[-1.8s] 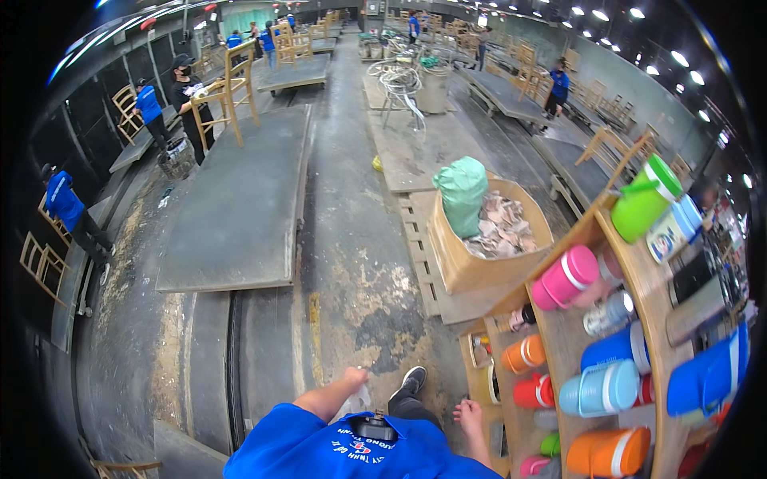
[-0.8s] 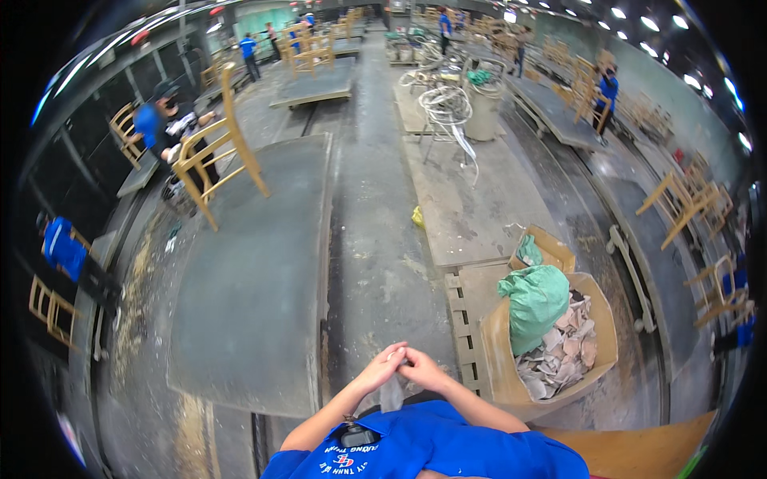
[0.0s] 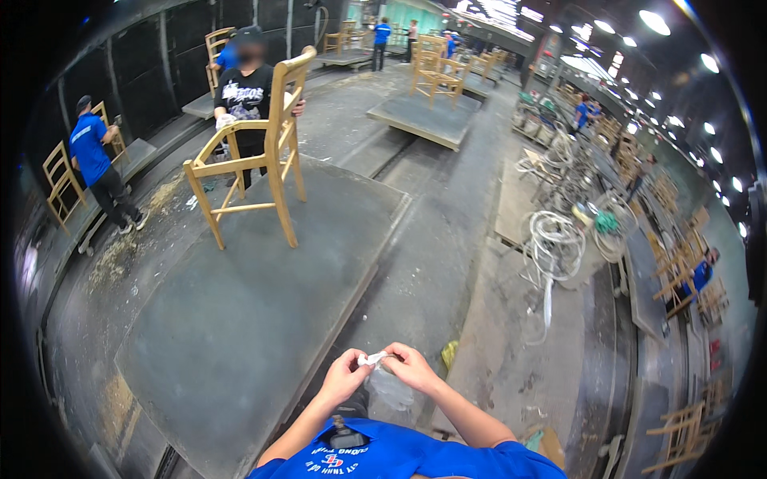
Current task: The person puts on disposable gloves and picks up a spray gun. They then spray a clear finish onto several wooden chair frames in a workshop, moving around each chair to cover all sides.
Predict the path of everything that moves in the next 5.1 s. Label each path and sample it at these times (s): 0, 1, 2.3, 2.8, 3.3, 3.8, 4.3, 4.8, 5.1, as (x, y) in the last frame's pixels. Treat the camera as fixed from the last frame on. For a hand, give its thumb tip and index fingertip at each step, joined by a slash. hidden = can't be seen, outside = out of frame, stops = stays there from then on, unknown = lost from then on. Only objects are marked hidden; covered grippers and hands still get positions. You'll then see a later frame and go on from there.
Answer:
left hand: (371, 366)/(367, 362) (456, 160)/(451, 159) (472, 91)/(474, 93) (492, 94)/(497, 95) (491, 90)/(494, 91) (500, 89)/(503, 91) (507, 87)/(507, 89) stops
right hand: (383, 360)/(381, 359) (466, 158)/(463, 158) (509, 107)/(507, 108) (513, 110)/(511, 111) (498, 91)/(499, 91) (506, 92)/(507, 94) (509, 88)/(510, 88) stops

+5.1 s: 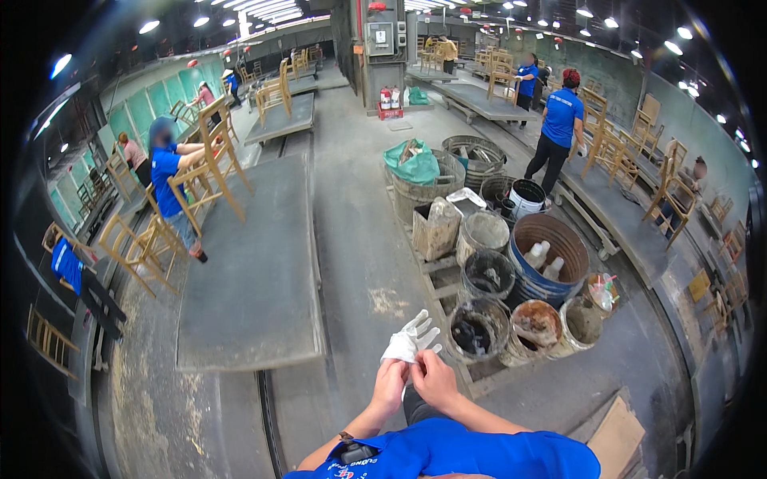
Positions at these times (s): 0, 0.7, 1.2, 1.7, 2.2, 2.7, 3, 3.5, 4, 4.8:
left hand: (401, 362)/(407, 347) (326, 212)/(325, 209) (343, 135)/(350, 135) (312, 113)/(322, 113) (326, 94)/(329, 96) (314, 87)/(323, 86) (312, 85)/(319, 81) (319, 70)/(322, 71) (309, 64)/(312, 64) (315, 56)/(320, 56)
right hand: (414, 366)/(418, 358) (328, 213)/(329, 212) (343, 149)/(344, 149) (320, 126)/(320, 126) (324, 103)/(325, 103) (323, 93)/(323, 92) (320, 91)/(320, 90) (326, 81)/(325, 84) (317, 79)/(315, 80) (316, 69)/(316, 69)

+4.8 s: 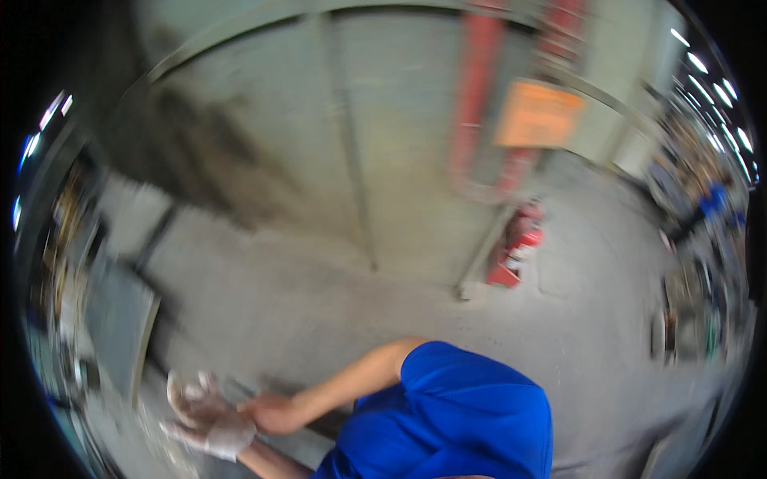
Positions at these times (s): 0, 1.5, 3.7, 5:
left hand: (166, 431)/(170, 377) (163, 335)/(174, 328) (507, 405)/(495, 392) (500, 409)/(489, 394)
right hand: (251, 427)/(246, 423) (183, 369)/(183, 364) (552, 443)/(552, 440) (550, 442)/(549, 440)

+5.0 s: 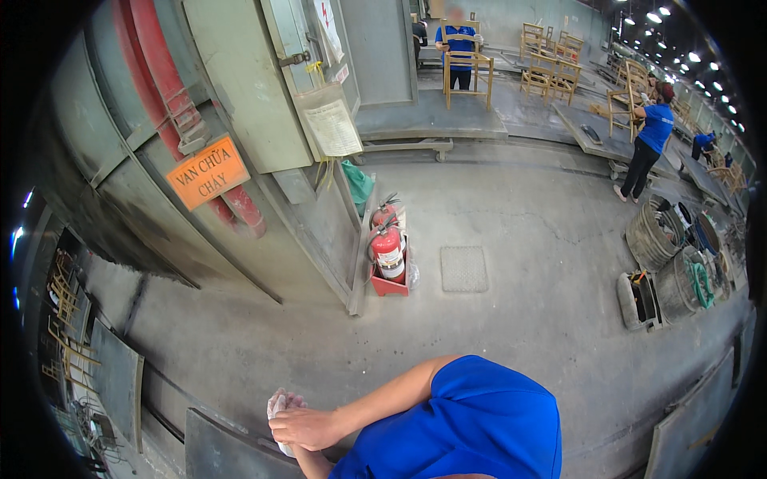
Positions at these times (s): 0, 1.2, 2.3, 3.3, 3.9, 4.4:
left hand: (272, 403)/(275, 391) (278, 395)/(280, 391) (237, 418)/(239, 418) (132, 346)/(134, 348) (151, 364)/(156, 365) (105, 330)/(108, 332)
right hand: (293, 442)/(289, 439) (291, 432)/(275, 425) (163, 349)/(165, 349) (196, 300)/(199, 299) (119, 298)/(120, 300) (155, 289)/(159, 289)

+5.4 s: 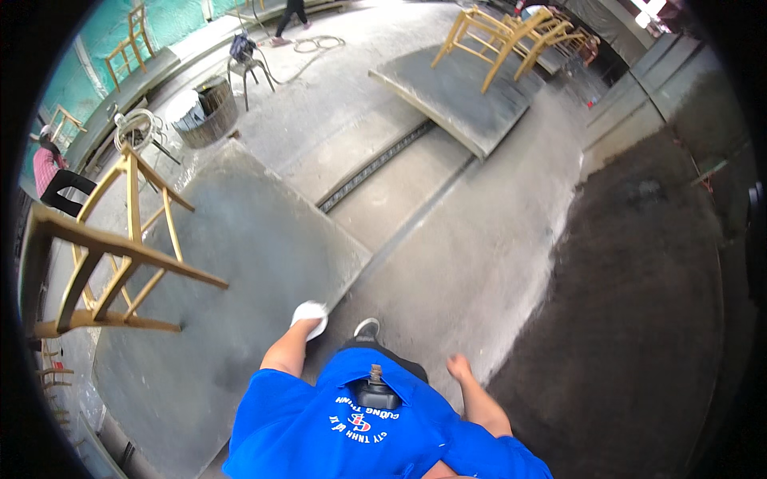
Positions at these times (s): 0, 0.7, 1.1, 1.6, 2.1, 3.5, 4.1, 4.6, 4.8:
left hand: (323, 313)/(319, 312) (344, 237)/(342, 244) (318, 214)/(318, 220) (298, 91)/(296, 94) (293, 113)/(299, 112) outside outside outside outside
right hand: (446, 360)/(448, 360) (475, 184)/(475, 187) (397, 95)/(398, 99) (418, 128)/(420, 132) (354, 49)/(354, 53) (340, 14)/(340, 14) (338, 19)/(337, 20) outside outside

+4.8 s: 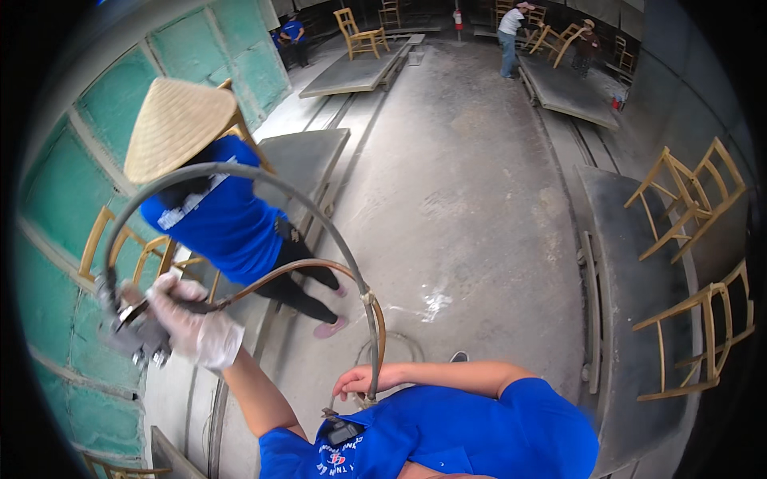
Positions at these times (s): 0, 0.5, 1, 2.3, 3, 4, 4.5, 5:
metal spray gun with hose: (141, 328) (419, 251) (455, 167) (379, 114) (361, 123) (412, 124) (345, 117) (321, 99)
left hand: (162, 286)/(164, 275) (425, 247)/(425, 249) (459, 177)/(451, 171) (366, 180)/(372, 178) (427, 196)/(429, 205) (478, 166)/(482, 168) (432, 181)/(437, 182) (318, 196)/(324, 201)
right hand: (346, 391)/(329, 388) (473, 261)/(460, 263) (451, 166)/(450, 173) (382, 109)/(375, 117) (358, 117)/(368, 125) (412, 119)/(417, 128) (347, 115)/(351, 121) (321, 96)/(325, 103)

